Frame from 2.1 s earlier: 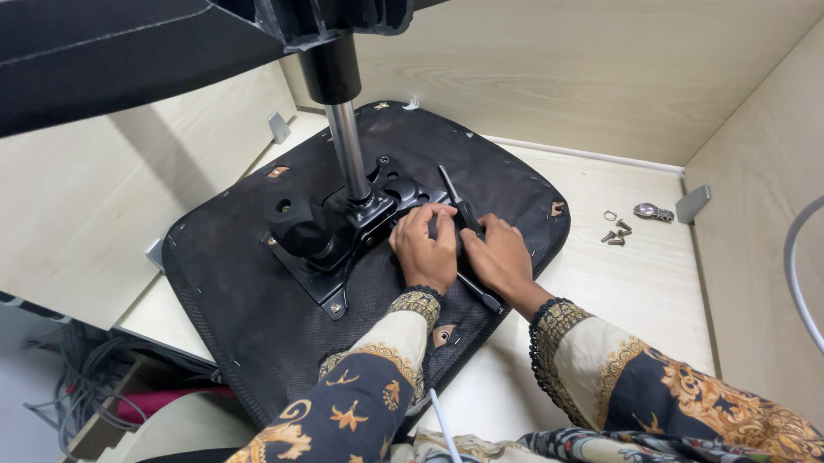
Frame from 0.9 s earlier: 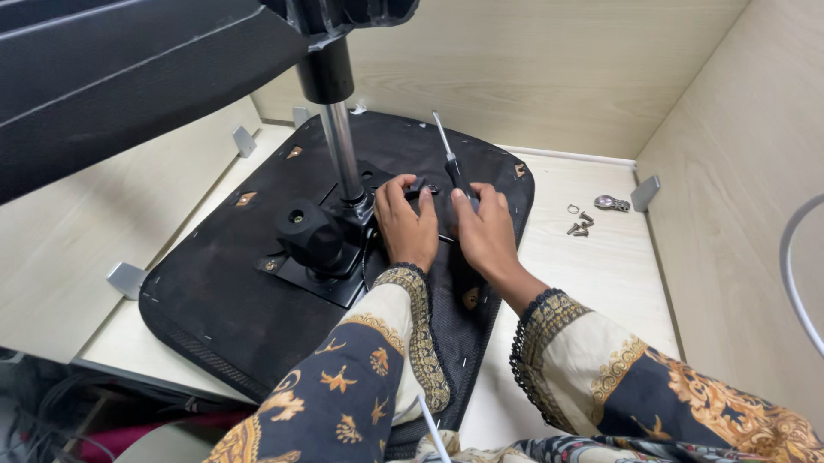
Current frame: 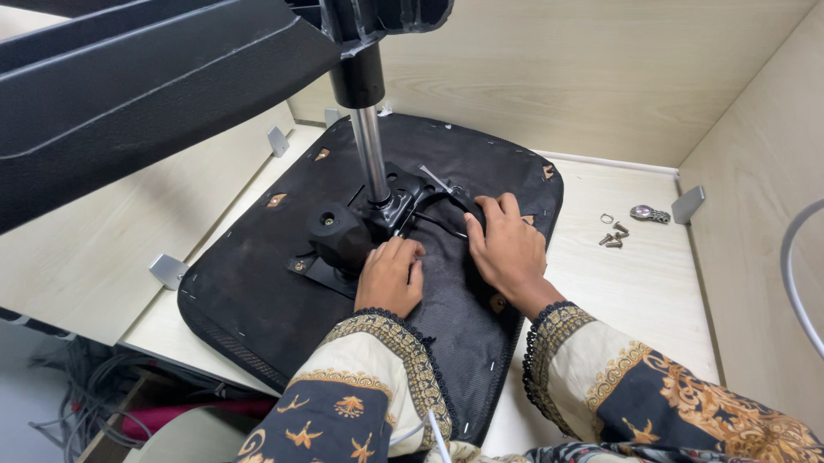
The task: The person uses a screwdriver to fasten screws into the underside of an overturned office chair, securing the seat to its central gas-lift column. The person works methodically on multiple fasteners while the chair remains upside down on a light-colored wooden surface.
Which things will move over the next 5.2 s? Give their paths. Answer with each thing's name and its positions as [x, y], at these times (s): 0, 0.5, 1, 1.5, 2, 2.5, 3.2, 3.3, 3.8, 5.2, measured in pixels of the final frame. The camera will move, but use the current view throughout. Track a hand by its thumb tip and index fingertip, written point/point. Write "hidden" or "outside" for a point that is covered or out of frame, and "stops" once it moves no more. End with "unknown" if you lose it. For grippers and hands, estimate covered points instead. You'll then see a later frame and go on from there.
black-handled screwdriver: [463, 202] [467, 196] [461, 192] [474, 188] [476, 183] [481, 143] [473, 182] [472, 183] [462, 186] [456, 228]
left hand: [418, 265]/[419, 256] [429, 300]/[430, 272] [433, 294]/[436, 270] [432, 291]/[434, 269] [431, 289]/[431, 263] [437, 291]/[422, 275] [435, 287]/[418, 279] [434, 287]/[418, 280] [434, 288]/[419, 281] [419, 298]/[413, 283]
right hand: [468, 217]/[479, 202] [475, 207]/[483, 193] [471, 202]/[478, 189] [480, 200]/[503, 175] [482, 196]/[505, 175] [459, 116]/[494, 113] [455, 145]/[490, 154] [452, 148]/[487, 154] [441, 156]/[477, 158] [423, 192]/[455, 189]

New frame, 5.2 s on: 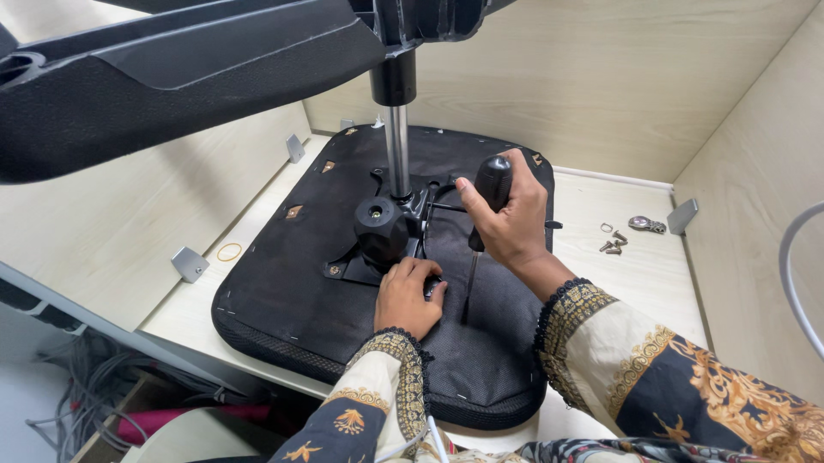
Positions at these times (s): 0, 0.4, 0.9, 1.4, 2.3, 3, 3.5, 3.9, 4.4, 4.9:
black-handled screwdriver: [487, 212] [491, 205] [478, 196] [472, 210] [463, 205] [445, 206] [450, 206] [458, 204] [450, 214] [449, 211]
right hand: [459, 180]/[486, 178] [470, 172]/[505, 162] [457, 170]/[491, 156] [445, 187]/[487, 171] [449, 162]/[470, 157] [441, 165]/[446, 154] [440, 163]/[444, 158] [464, 163]/[459, 153] [434, 185]/[444, 166] [435, 175]/[443, 163]

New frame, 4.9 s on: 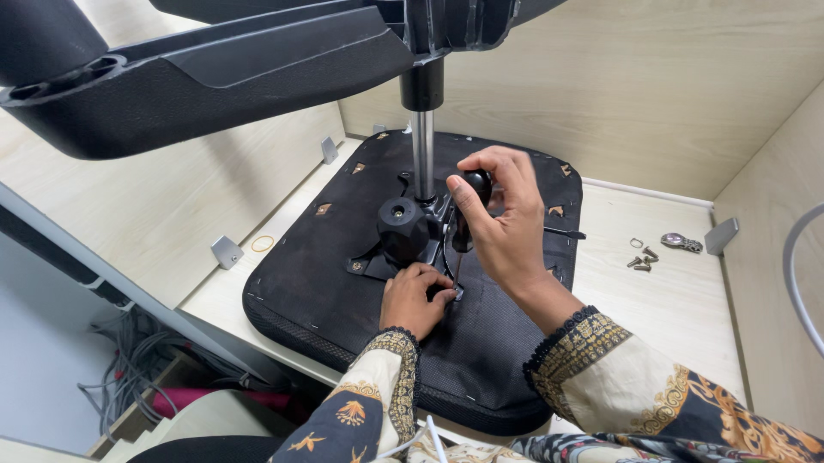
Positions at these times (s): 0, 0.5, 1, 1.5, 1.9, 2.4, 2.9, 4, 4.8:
right hand: [456, 181]/[465, 169] [464, 173]/[469, 164] [446, 200]/[453, 160] [453, 208]/[441, 175] [461, 179]/[444, 166] [482, 174]/[464, 164] [451, 182]/[451, 171] [455, 177]/[448, 162] [469, 168]/[451, 159]

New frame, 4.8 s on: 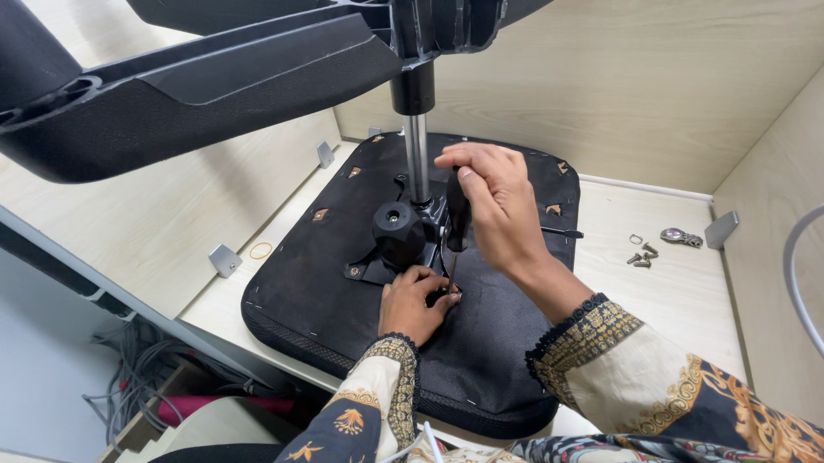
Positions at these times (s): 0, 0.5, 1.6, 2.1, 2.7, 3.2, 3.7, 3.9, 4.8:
black-handled screwdriver: [457, 215] [449, 220] [453, 221] [443, 227] [445, 221] [448, 217] [441, 224] [452, 219] [452, 219]
right hand: [459, 172]/[440, 163] [456, 185]/[436, 175] [442, 173]/[443, 175] [427, 192]/[428, 182] [445, 184]/[429, 162] [452, 184]/[434, 167] [423, 189]/[425, 180] [457, 180]/[438, 172] [446, 179]/[434, 167]

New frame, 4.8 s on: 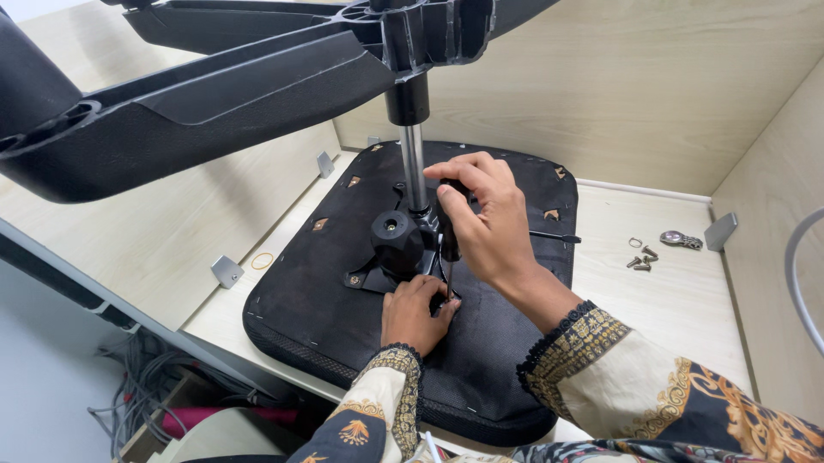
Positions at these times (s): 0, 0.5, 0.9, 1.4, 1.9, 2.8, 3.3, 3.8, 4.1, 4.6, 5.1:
right hand: [443, 188]/[431, 176] [450, 185]/[430, 175] [438, 187]/[432, 175] [438, 194]/[438, 184] [445, 186]/[446, 177] [456, 186]/[446, 164] [453, 183]/[441, 182] [441, 183]/[436, 177] [445, 187]/[438, 180] [434, 198]/[448, 194] [447, 182]/[441, 175]

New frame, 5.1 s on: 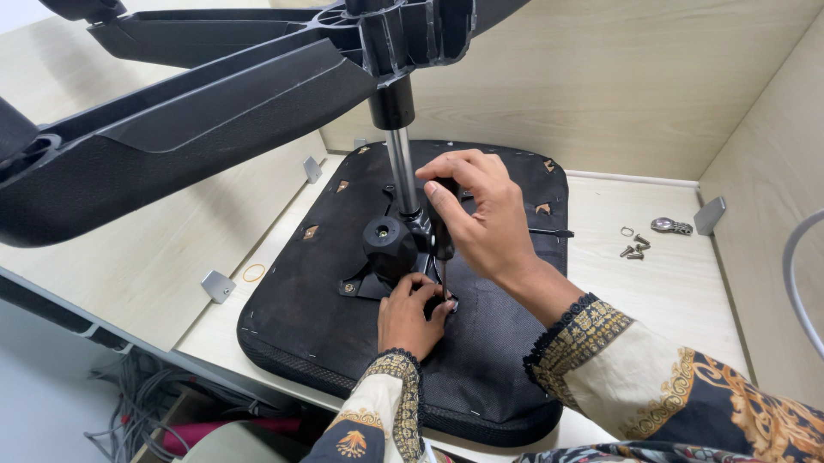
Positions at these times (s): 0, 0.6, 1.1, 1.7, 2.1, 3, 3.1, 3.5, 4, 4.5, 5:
right hand: [432, 186]/[426, 179] [435, 186]/[424, 172] [439, 175]/[424, 158] [456, 170]/[447, 171] [444, 181]/[462, 171] [428, 196]/[459, 183] [418, 202]/[440, 185] [428, 205]/[430, 181] [436, 177]/[449, 159] [454, 182]/[441, 174] [430, 178]/[430, 173]

